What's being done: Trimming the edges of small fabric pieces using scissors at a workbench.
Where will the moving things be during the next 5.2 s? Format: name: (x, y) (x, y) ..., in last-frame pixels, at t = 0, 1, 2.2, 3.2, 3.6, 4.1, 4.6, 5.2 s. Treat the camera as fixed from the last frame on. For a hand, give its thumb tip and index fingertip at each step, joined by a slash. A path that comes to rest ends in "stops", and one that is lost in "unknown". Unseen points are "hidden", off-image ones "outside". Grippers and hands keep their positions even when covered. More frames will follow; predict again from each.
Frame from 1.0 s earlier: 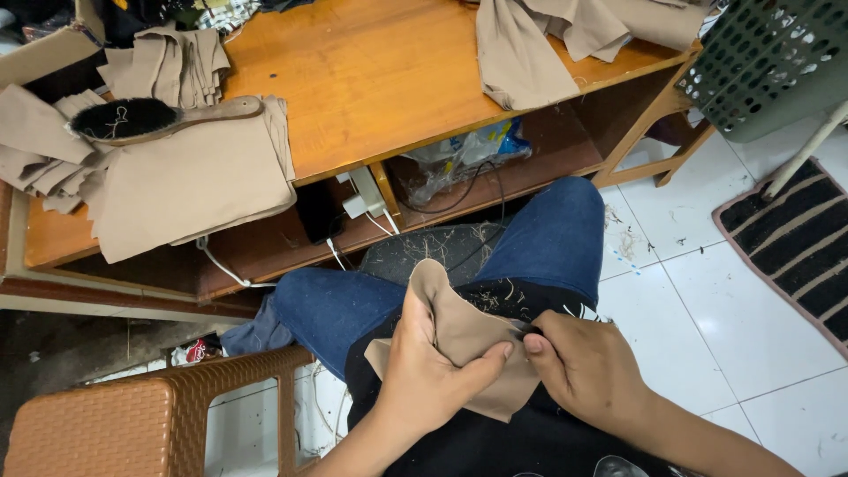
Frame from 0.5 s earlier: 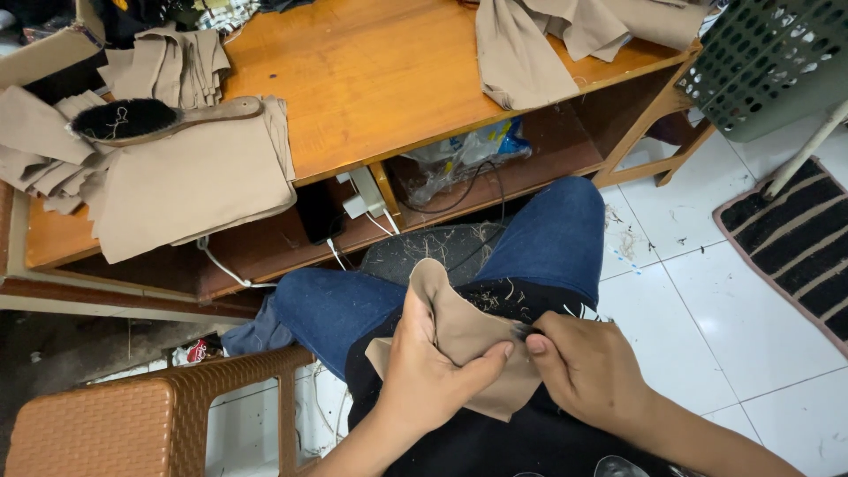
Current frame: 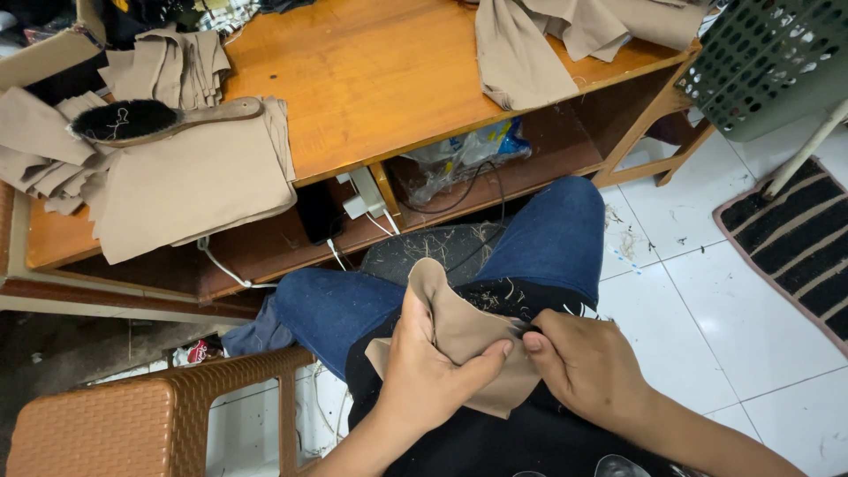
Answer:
small black thread snips: (525, 327) (523, 328) (538, 356) stops
left hand: (503, 346)/(459, 284) (506, 345)/(459, 275) (502, 342)/(453, 278) (501, 345)/(451, 284) (504, 344)/(449, 276) stops
right hand: (532, 336)/(561, 355) (532, 335)/(558, 354) (533, 333)/(556, 393) (530, 332)/(551, 387) (528, 329)/(553, 391) (530, 328)/(547, 385) (530, 326)/(555, 381) (530, 322)/(552, 369)

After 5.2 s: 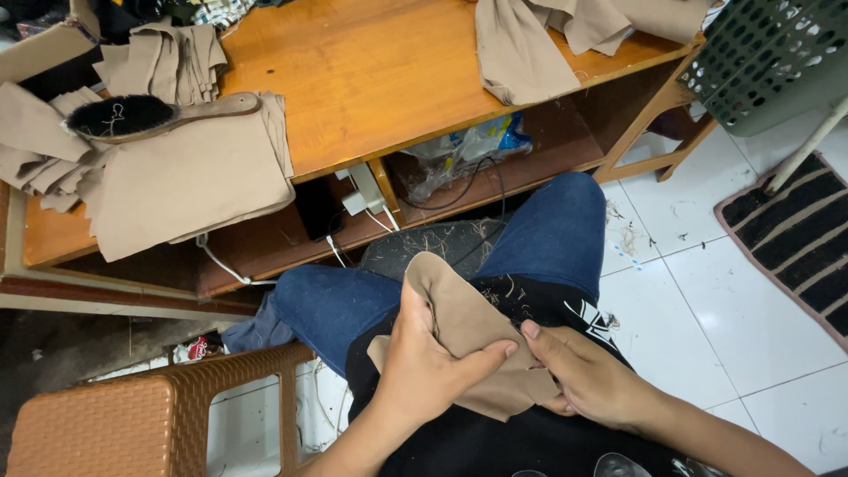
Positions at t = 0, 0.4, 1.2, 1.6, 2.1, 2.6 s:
beige fabric piece: (470, 337) (472, 337) (473, 336) (472, 337) (474, 335) (466, 388)
small black thread snips: (535, 354) (538, 354) (537, 352) (549, 344) (577, 320) (558, 366)
left hand: (508, 347)/(450, 271) (517, 353)/(457, 280) (517, 353)/(462, 285) (512, 343)/(462, 301) (441, 293)/(452, 298) (465, 327)/(480, 325)
right hand: (529, 320)/(551, 368) (534, 320)/(537, 357) (526, 319)/(548, 383) (552, 319)/(537, 359) (539, 319)/(540, 338) (554, 345)/(530, 379)

